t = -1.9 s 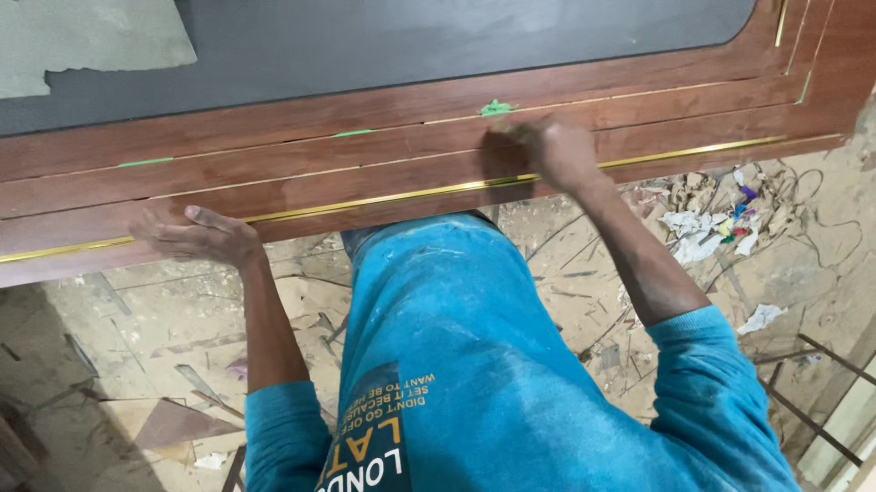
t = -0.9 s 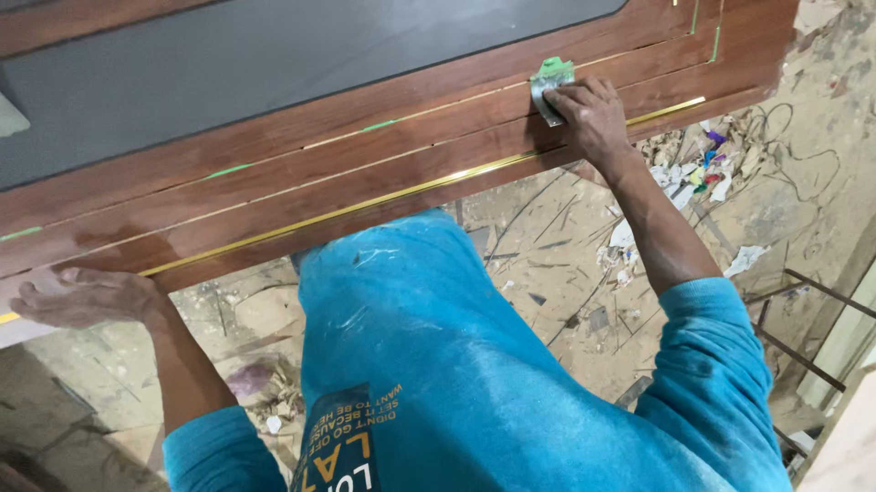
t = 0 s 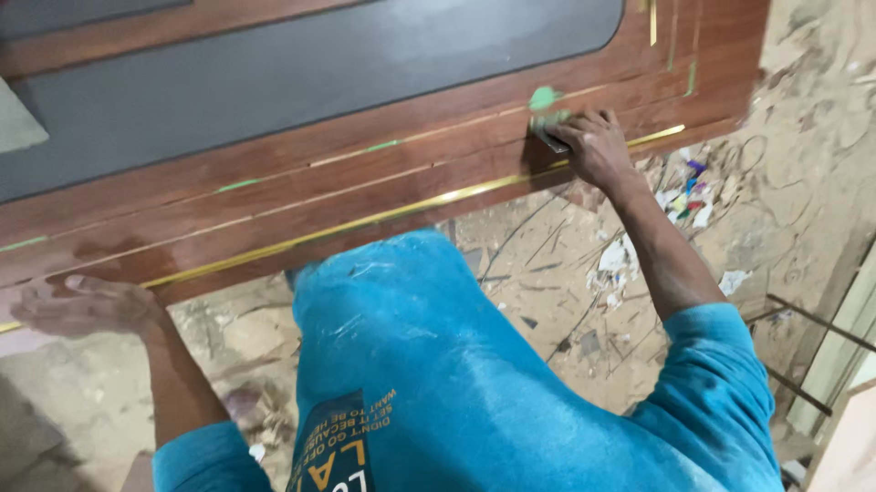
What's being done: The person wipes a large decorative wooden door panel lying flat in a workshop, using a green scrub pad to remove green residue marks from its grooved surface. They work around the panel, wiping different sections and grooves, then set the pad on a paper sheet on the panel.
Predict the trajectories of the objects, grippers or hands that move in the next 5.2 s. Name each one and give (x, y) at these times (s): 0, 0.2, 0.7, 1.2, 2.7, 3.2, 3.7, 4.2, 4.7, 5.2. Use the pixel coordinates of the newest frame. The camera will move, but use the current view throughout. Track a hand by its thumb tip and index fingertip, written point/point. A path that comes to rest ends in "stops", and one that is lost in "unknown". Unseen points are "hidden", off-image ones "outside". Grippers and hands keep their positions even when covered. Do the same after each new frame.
small metal putty scraper: (550, 131) (617, 88) (277, 129) outside (378, 165) (648, 97) (648, 96) (574, 113) (628, 127) (666, 102)
left hand: (48, 272)/outside (52, 267)/outside (65, 263)/(20, 270) (58, 151)/outside (50, 192)/(17, 164) (372, 212)/(354, 195) (358, 205)/(329, 191) (361, 204)/(338, 197) (369, 213)/(349, 229) (370, 207)/(352, 224)
right hand: (570, 135)/(558, 123) (605, 89)/(602, 82) (272, 129)/(271, 111) outside (377, 176)/(380, 158) (652, 113)/(650, 95) (652, 107)/(647, 89) (587, 123)/(581, 111) (633, 138)/(629, 121) (660, 104)/(660, 99)

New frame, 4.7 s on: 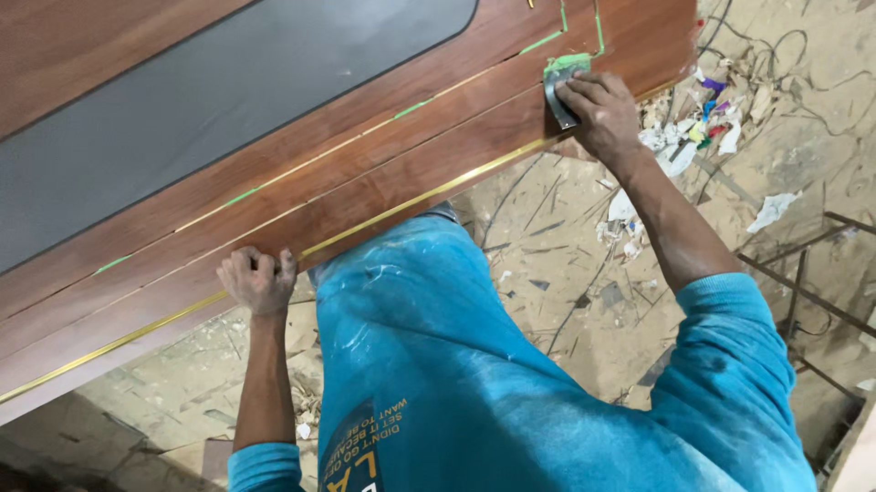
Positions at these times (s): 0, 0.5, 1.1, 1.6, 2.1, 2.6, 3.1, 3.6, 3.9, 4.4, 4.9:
small metal putty scraper: (563, 93) (606, 50) (427, 155) (468, 104) (280, 211) (343, 172) (185, 241) (187, 267) (169, 268) (121, 229) (195, 240)
left hand: (287, 247)/(271, 268) (285, 241)/(270, 262) (293, 236)/(282, 257) (300, 234)/(288, 249) (225, 288)/(224, 286) (96, 318)/(95, 305) (51, 364)/(47, 339) outside outside outside outside
right hand: (572, 105)/(561, 86) (598, 55)/(599, 48) (435, 170)/(417, 155) (464, 104)/(471, 89) (302, 217)/(277, 204) (346, 180)/(339, 170) (194, 245)/(189, 237) (212, 279)/(183, 270) (188, 269)/(164, 263) (124, 228)/(114, 218) (179, 241)/(217, 210)

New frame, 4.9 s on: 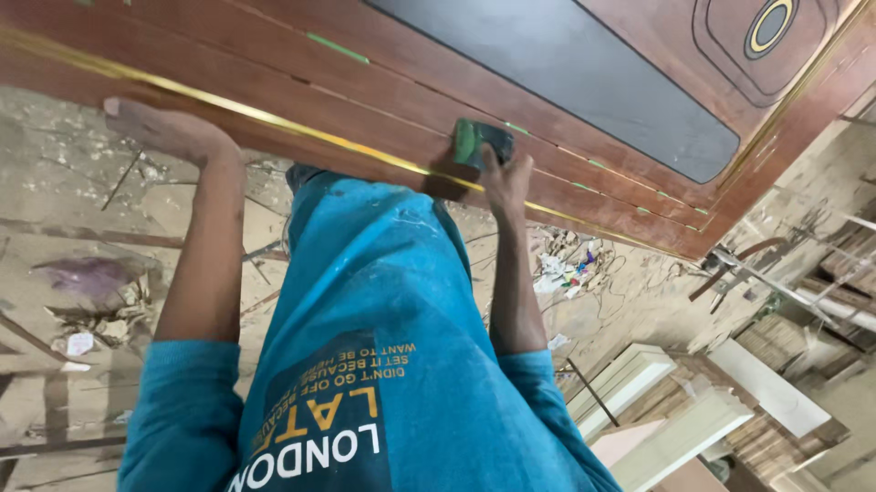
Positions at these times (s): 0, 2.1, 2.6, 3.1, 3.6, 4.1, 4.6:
small metal putty scraper: (482, 144) outside (353, 105) (440, 121) outside outside outside
long thin gold strip: (418, 169) (418, 169) (418, 169) (418, 169) (418, 169) (380, 155) (368, 146)
long thin gold strip: (418, 171) (418, 171) (418, 171) (418, 171) (418, 171) (381, 157) (370, 148)
left hand: (67, 81)/(54, 83) outside (69, 156)/(31, 133) outside outside (88, 81)/(72, 46) (78, 74)/(69, 48)
right hand: (493, 140)/(522, 143) outside (373, 117)/(364, 89) (442, 111)/(443, 115) outside (410, 154)/(418, 145) (421, 168)/(422, 162)

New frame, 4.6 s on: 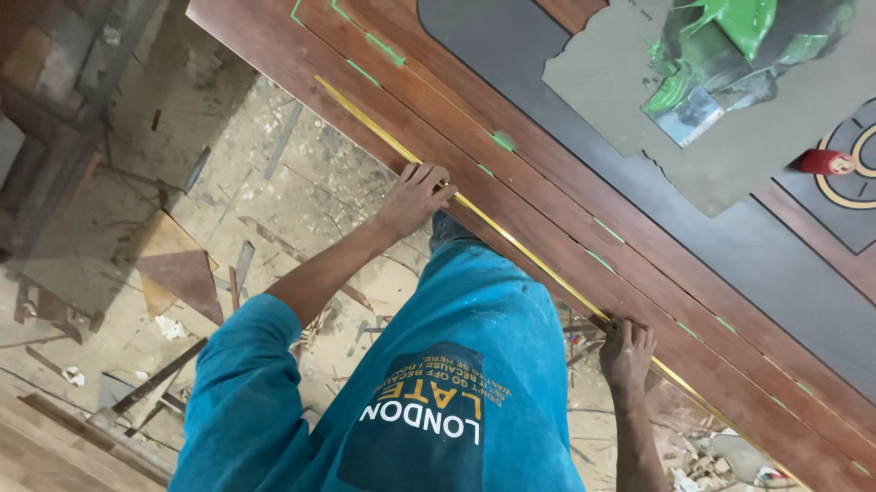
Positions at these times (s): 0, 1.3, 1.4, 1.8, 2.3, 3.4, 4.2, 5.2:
long thin gold strip: (575, 294) (544, 304) (549, 303) (559, 301) (575, 298) (635, 238) (623, 243) (651, 277)
long thin gold strip: (575, 295) (519, 295) (523, 293) (530, 289) (539, 285) (572, 292) stops
left hand: (446, 203)/(451, 191) (426, 221)/(437, 212) (426, 218)/(436, 208) (433, 210)/(438, 205) (456, 202)/(468, 198) (509, 149)/(518, 144) (391, 62)/(342, 26) (500, 181)/(480, 147)
right hand: (610, 326)/(614, 321) (593, 345)/(602, 334) (596, 342)/(602, 332) (604, 343)/(607, 329) (626, 329)/(635, 318) (680, 270)/(693, 279) (667, 274)/(671, 277) (789, 398)/(807, 407)

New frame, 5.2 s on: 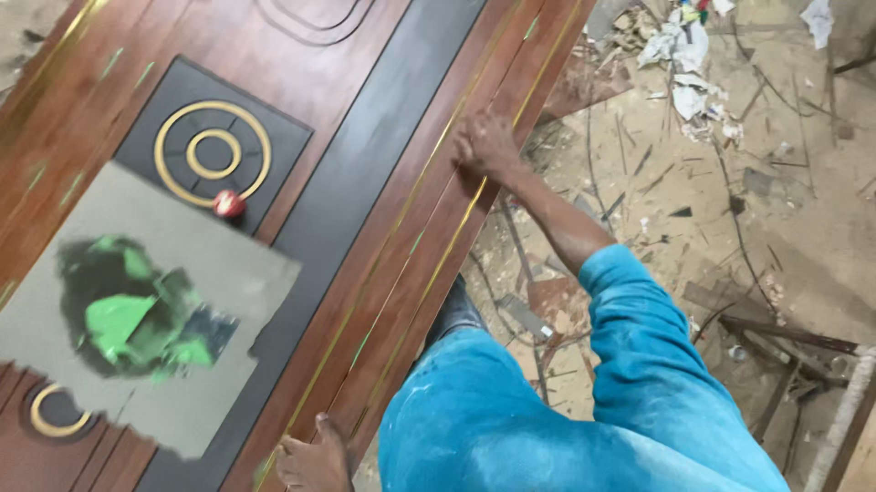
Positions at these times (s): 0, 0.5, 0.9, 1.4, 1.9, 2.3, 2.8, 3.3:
long thin gold strip: (390, 235) (406, 215) (408, 209) (377, 224) stops
long thin gold strip: (441, 265) (441, 265) (441, 265) (463, 229) (398, 229) (393, 228) (390, 233) (391, 241)
right hand: (452, 135)/(458, 115) outside outside (489, 175)/(487, 169) (453, 159)/(449, 157) (448, 161)/(444, 159) (442, 163)/(436, 161) (442, 163)/(437, 156)

